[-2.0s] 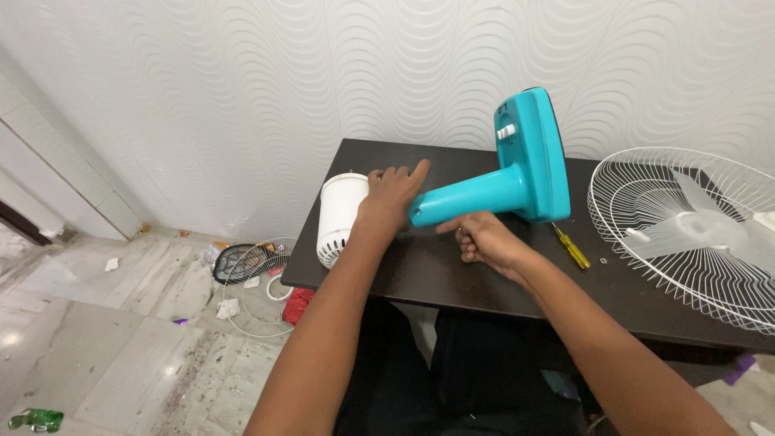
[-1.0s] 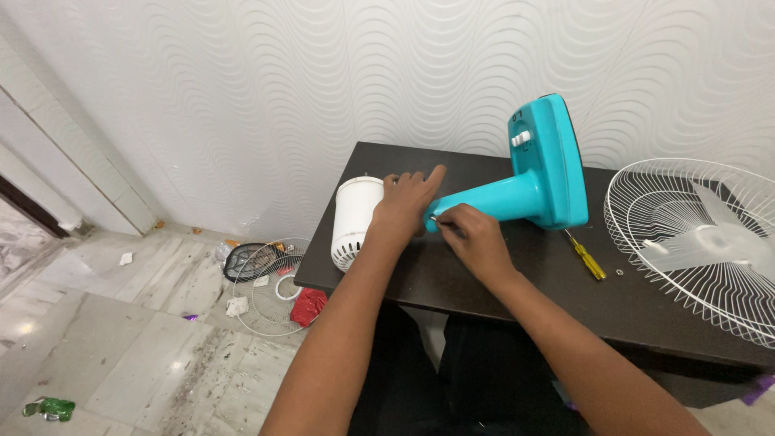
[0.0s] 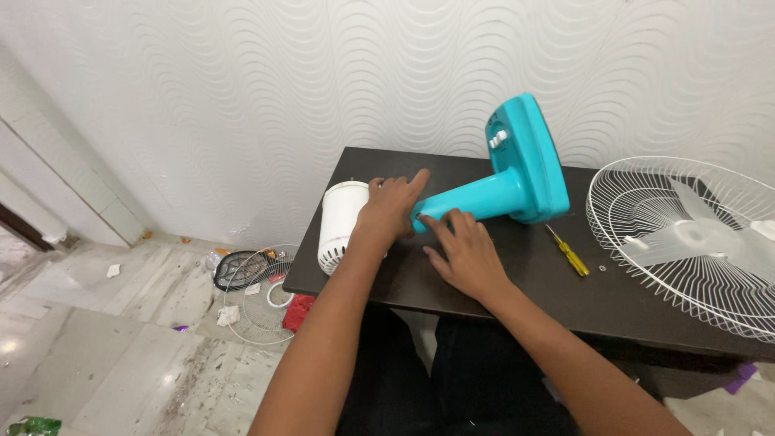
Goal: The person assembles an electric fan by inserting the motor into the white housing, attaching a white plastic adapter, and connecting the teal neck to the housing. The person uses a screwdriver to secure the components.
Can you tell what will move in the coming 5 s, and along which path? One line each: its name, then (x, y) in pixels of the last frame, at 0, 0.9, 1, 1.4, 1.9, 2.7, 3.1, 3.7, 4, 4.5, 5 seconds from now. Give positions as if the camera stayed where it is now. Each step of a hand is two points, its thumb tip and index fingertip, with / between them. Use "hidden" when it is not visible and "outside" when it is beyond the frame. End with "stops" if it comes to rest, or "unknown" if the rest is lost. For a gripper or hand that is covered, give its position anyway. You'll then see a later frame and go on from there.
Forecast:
teal fan stand with base: (506, 187) (494, 177) (495, 177) (497, 178) (498, 177) (499, 172) (502, 172) (496, 161) (489, 144) stops
white fan motor housing: (343, 224) (342, 222) (344, 222) (344, 224) (363, 226) (358, 222) (364, 227) (369, 233) stops
left hand: (407, 231)/(424, 175) (409, 231)/(418, 193) (414, 229)/(423, 191) (422, 245)/(425, 204) (387, 273)/(351, 205) (421, 220)/(423, 193) (423, 222)/(424, 193) (426, 209)/(416, 190) (419, 191)/(408, 178) (416, 179)/(405, 173) (416, 181)/(403, 173)
right hand: (429, 251)/(425, 219) (597, 275)/(595, 268) (589, 272)/(592, 264) (512, 258)/(508, 245) (490, 253)/(486, 244) (483, 238)/(479, 230) (452, 228)/(450, 223) (438, 216)/(437, 214) (431, 208)/(430, 203) (425, 204)/(424, 199) (420, 199)/(421, 195)

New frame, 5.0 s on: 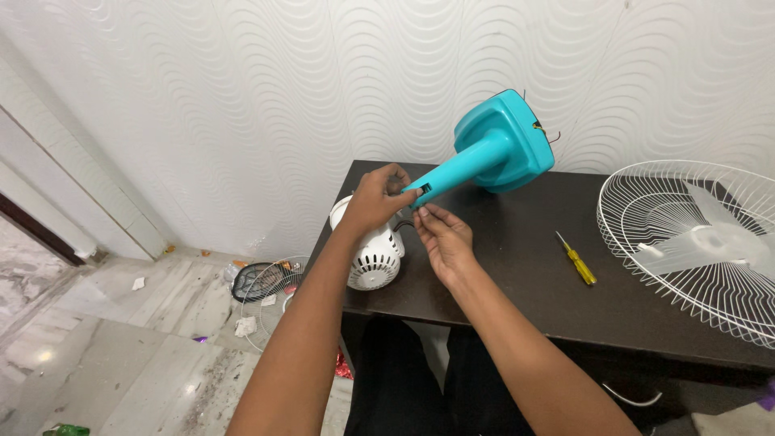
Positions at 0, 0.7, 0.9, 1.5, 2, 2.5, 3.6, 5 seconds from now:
right hand: (424, 211)/(425, 207) (419, 210)/(417, 209) (418, 208)/(411, 212) (424, 207)/(415, 221) (426, 207)/(414, 219) (425, 208)/(414, 216) (425, 207)/(422, 218) (430, 208)/(422, 224)

